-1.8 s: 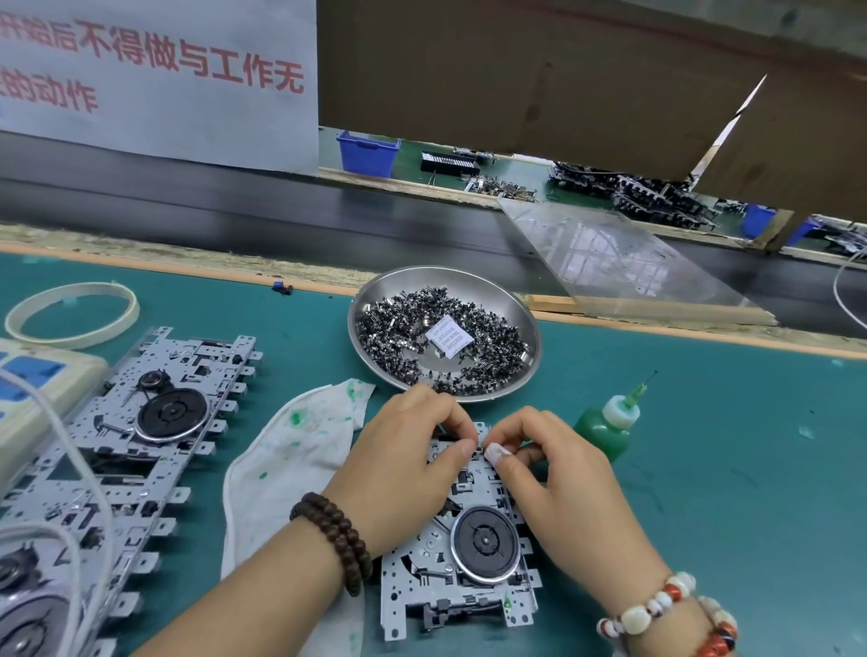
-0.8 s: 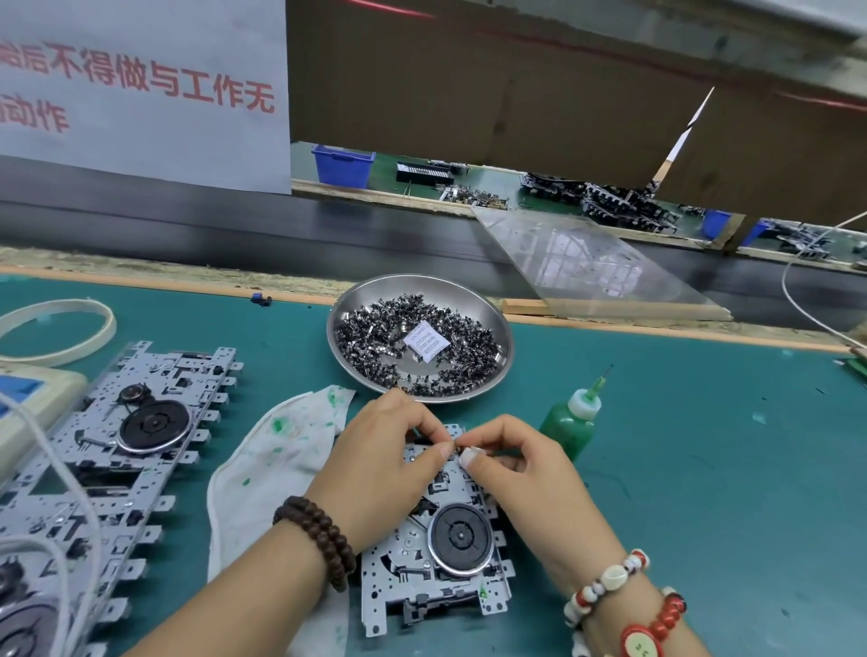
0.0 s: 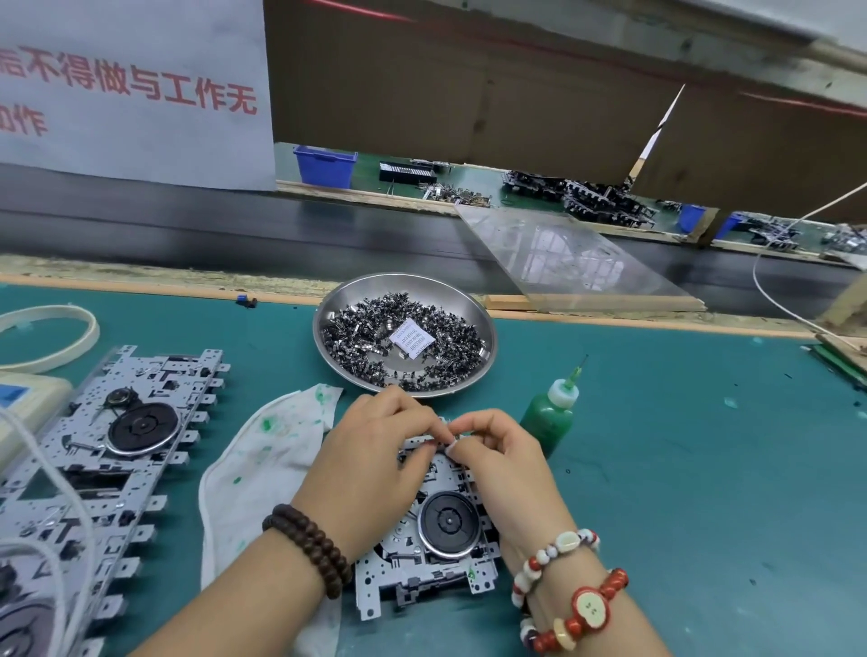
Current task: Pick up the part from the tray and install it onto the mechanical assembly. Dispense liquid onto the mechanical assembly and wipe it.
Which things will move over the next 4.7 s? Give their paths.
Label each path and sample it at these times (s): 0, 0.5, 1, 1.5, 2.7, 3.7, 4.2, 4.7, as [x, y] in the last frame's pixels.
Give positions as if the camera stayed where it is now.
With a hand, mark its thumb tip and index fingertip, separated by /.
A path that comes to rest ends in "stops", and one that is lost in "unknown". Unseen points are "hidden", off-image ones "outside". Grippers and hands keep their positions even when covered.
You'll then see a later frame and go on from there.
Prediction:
green squeeze bottle with needle tip: [546, 423] [546, 423] [543, 419] [550, 394] [553, 416] [550, 417] [555, 417] [566, 411]
left hand: [436, 438]/[459, 441] [440, 439]/[450, 445] [404, 408]/[417, 400] [421, 419]/[412, 451] [419, 427]/[414, 455] stops
right hand: [445, 441]/[442, 432] [444, 444]/[437, 431] [510, 437]/[524, 418] [565, 396]/[571, 399] [538, 406]/[532, 401] [542, 403]/[526, 410] [546, 402]/[530, 404] [550, 393]/[542, 400]

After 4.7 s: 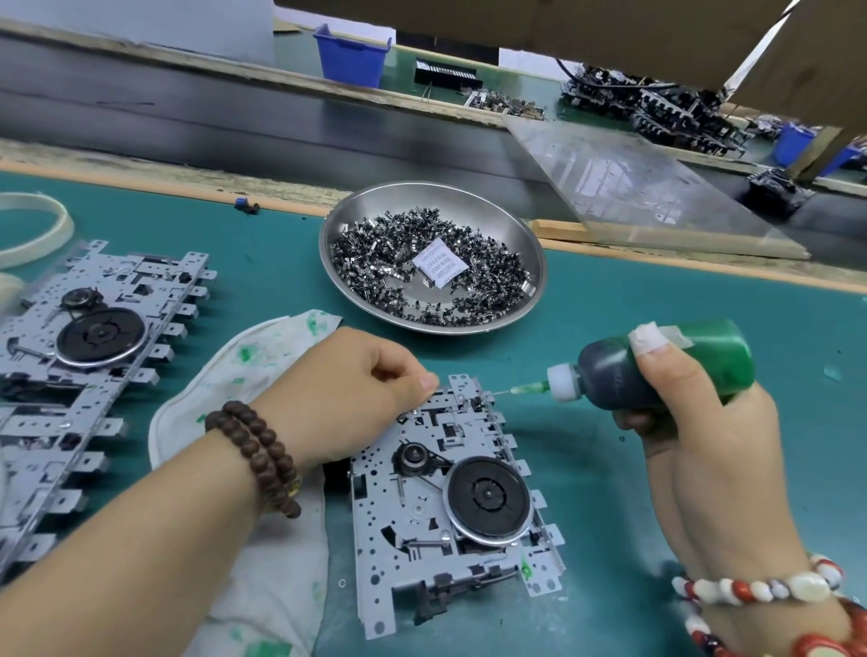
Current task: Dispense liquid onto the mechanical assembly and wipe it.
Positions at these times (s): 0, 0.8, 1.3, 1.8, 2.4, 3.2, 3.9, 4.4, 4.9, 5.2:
green squeeze bottle with needle tip: [653, 367] [604, 377] [626, 346] [604, 362] [610, 350] [588, 411] [555, 421] stops
white cloth with green stains: [230, 400] [230, 400] [261, 532] [269, 538] [274, 580] [279, 585] [269, 593] [263, 597] [260, 596] [257, 601]
left hand: [443, 371]/[436, 400] [469, 375]/[472, 398] [331, 340]/[301, 302] [339, 341]/[325, 317] [416, 340]/[385, 389] [408, 339]/[388, 373] stops
right hand: [632, 340]/[618, 349] [624, 359]/[582, 349] [597, 350]/[646, 310] [563, 380]/[596, 335] [578, 350]/[579, 317] [590, 431]/[560, 421] [560, 431]/[527, 407] stops

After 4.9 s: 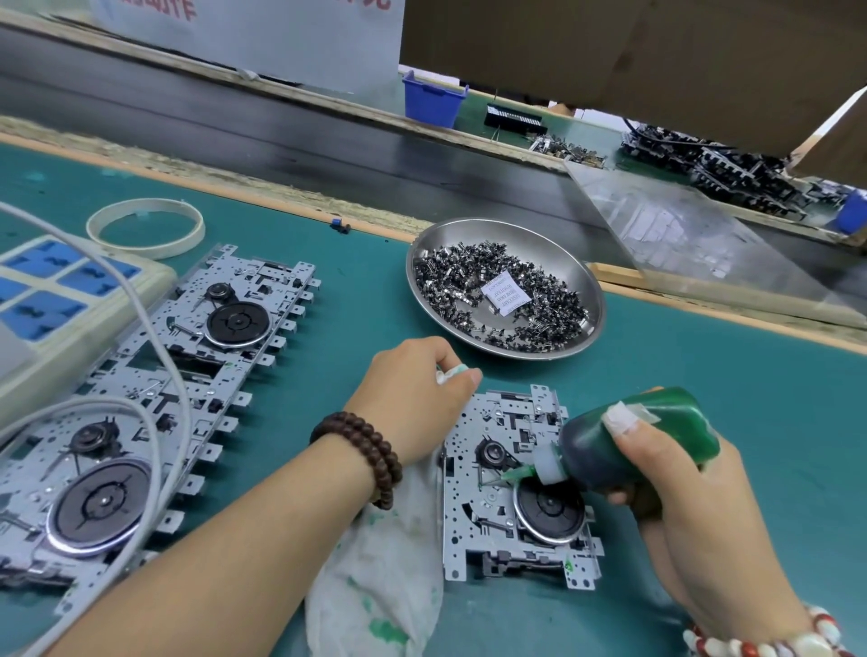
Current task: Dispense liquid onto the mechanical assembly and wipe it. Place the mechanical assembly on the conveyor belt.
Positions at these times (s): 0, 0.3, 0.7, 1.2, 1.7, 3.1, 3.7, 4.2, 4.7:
metal cassette mechanism with black flywheel: [515, 484] [515, 484] [515, 484] [515, 484] [525, 497] [691, 236] stops
metal cassette mechanism with black flywheel: [226, 312] [226, 312] [226, 312] [226, 312] [226, 312] [226, 312] [226, 312] [246, 303] [289, 190]
green squeeze bottle with needle tip: [630, 440] [630, 441] [651, 433] [680, 402] [666, 403] stops
white cloth with green stains: [379, 542] [379, 545] [383, 546] [380, 440] [380, 440] [380, 440] [380, 440] [343, 441] [313, 323]
left hand: [478, 357]/[457, 386] [477, 357]/[457, 385] [475, 348]/[459, 382] [473, 395]/[456, 354] [474, 482]/[459, 415] [615, 187]/[600, 170] [388, 211]/[353, 161] [306, 334]/[262, 245] [326, 208]/[257, 137]
right hand: [635, 437]/[592, 423] [636, 442]/[593, 427] [619, 424]/[619, 418] [680, 385]/[665, 350] [654, 432]/[693, 379] [753, 237]/[745, 261] [652, 199]/[628, 182] [363, 464]/[360, 415] [374, 327]/[333, 291]

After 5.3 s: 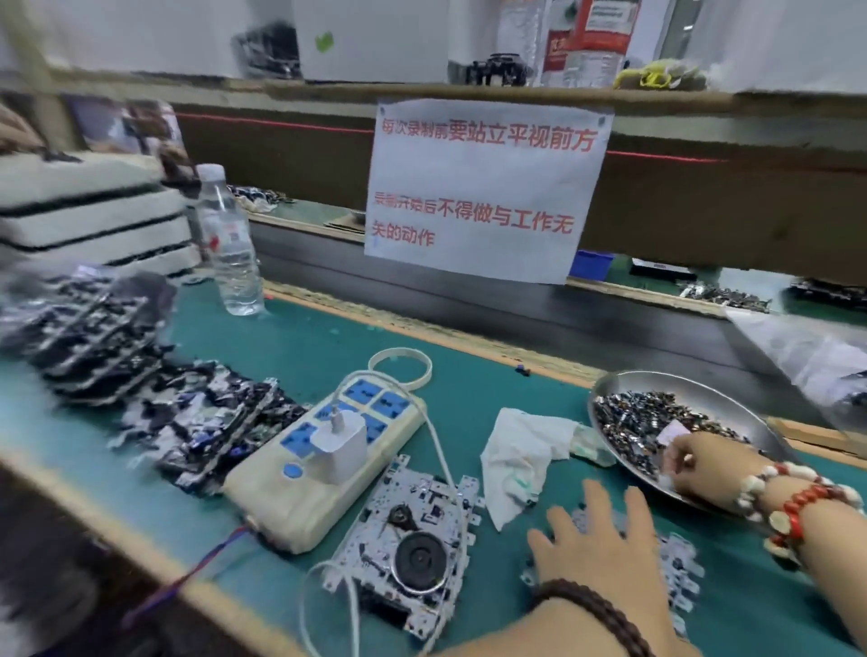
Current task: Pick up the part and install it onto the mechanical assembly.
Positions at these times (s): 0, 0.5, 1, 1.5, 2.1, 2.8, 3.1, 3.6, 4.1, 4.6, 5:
metal cassette mechanism with black flywheel: [616, 569] [654, 590] [696, 610] outside stops
tiny black and silver part: hidden [672, 453] [758, 533] [744, 555] [740, 565] [735, 578] [733, 578] [735, 583] [732, 585] [742, 589] [751, 598]
left hand: [664, 614]/[635, 480] [698, 623]/[624, 496] outside/[694, 531] [722, 520]/[725, 496] [730, 553]/[744, 544] [729, 555]/[735, 554] [725, 551]/[732, 555] [731, 554]/[724, 564] [732, 559]/[725, 569] [740, 588]/[768, 597] [746, 584]/[757, 603]
right hand: [659, 469]/[667, 476] [664, 451]/[669, 454] [748, 541]/[754, 535] [735, 560]/[744, 565] [734, 571]/[743, 565] [725, 582]/[727, 578] [724, 578]/[729, 578] [726, 589]/[726, 579] [722, 589]/[724, 582] [725, 590]/[739, 575] [779, 648]/outside

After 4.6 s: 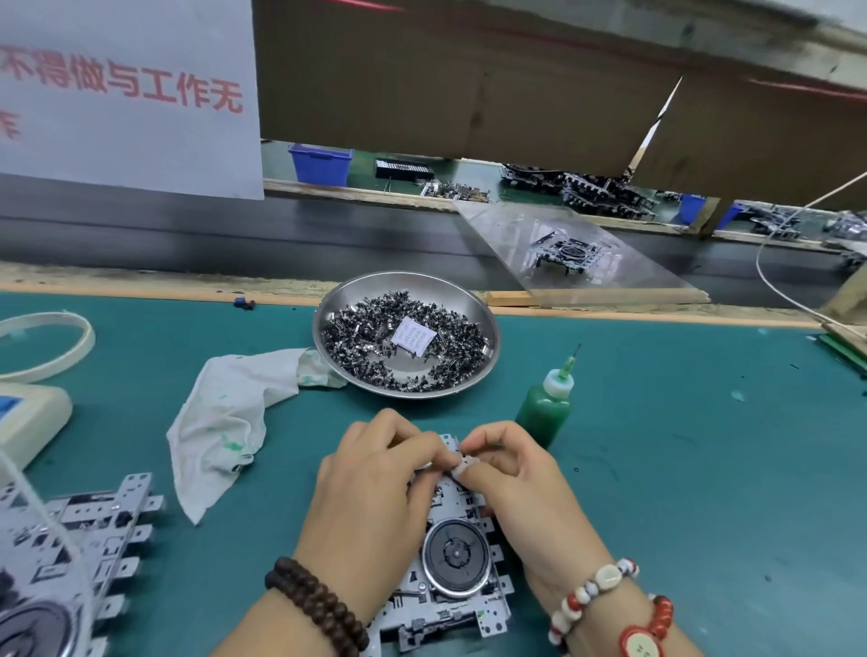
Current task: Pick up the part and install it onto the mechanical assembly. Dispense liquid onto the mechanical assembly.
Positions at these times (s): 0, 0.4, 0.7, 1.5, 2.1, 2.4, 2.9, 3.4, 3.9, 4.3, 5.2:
metal cassette mechanism with black flywheel: [428, 542] [428, 542] [428, 542] [418, 532] [423, 541] [428, 535] [431, 534] [430, 533] [429, 532] [427, 534] [450, 512]
green squeeze bottle with needle tip: [543, 410] [543, 410] [543, 410] [560, 410] [576, 408] [570, 417] [563, 419] [566, 418] [568, 418] [577, 414] [528, 439]
left hand: [453, 461]/[472, 459] [455, 456]/[464, 469] [448, 457]/[471, 463] [383, 431]/[372, 419] [400, 448]/[415, 439] [396, 445]/[407, 445] [394, 448]/[404, 452] [394, 446]/[405, 449] [395, 448]/[405, 454] [394, 450]/[404, 454] [411, 424]/[421, 437]
right hand: [448, 464]/[455, 447] [487, 495]/[491, 504] [567, 467]/[560, 449] [562, 415]/[564, 397] [559, 410]/[551, 398] [573, 417]/[547, 406] [548, 422]/[543, 409] [555, 416]/[547, 411] [552, 418]/[548, 410] [562, 410]/[556, 414] [523, 413]/[503, 436]

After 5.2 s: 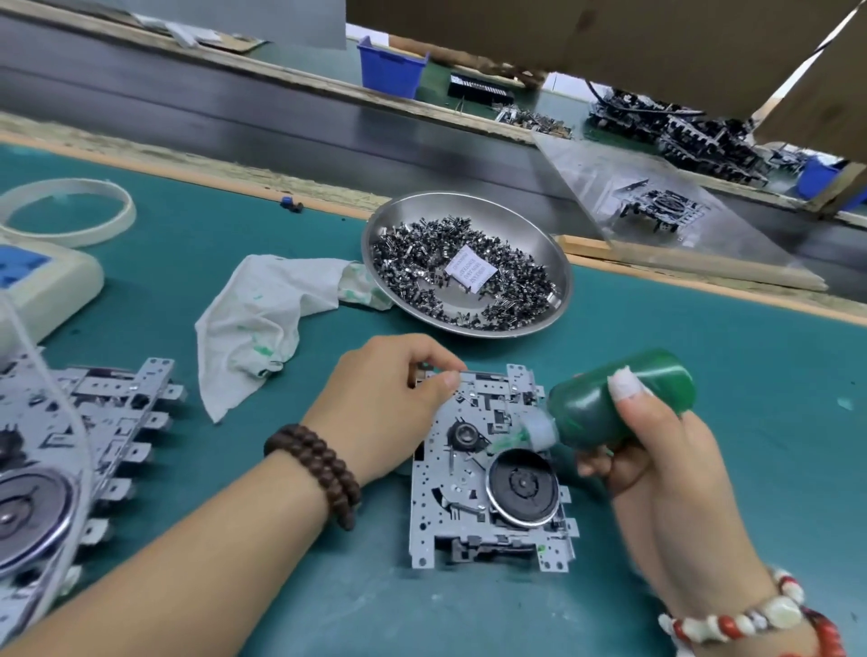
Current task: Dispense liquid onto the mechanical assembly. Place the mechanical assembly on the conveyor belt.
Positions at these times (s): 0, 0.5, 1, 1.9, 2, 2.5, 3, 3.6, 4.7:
metal cassette mechanism with black flywheel: [488, 466] [495, 468] [495, 469] [492, 468] [492, 468] [492, 464] [481, 454] [594, 516] [670, 246]
green squeeze bottle with needle tip: [614, 402] [603, 406] [592, 408] [592, 396] [565, 378] [751, 415] [598, 382] [686, 352] hidden
left hand: [459, 362]/[469, 378] [461, 364]/[468, 375] [462, 363]/[469, 375] [461, 368]/[471, 378] [458, 369]/[472, 376] [463, 360]/[463, 344] [449, 365]/[464, 338] [572, 364]/[618, 339] [591, 245]/[613, 245]
right hand: [613, 370]/[573, 394] [584, 388]/[557, 397] [588, 395]/[555, 397] [556, 395]/[548, 387] [519, 390]/[527, 376] [759, 366]/[700, 395] [560, 412]/[587, 379] [630, 534]/[604, 526] [693, 248]/[679, 251]

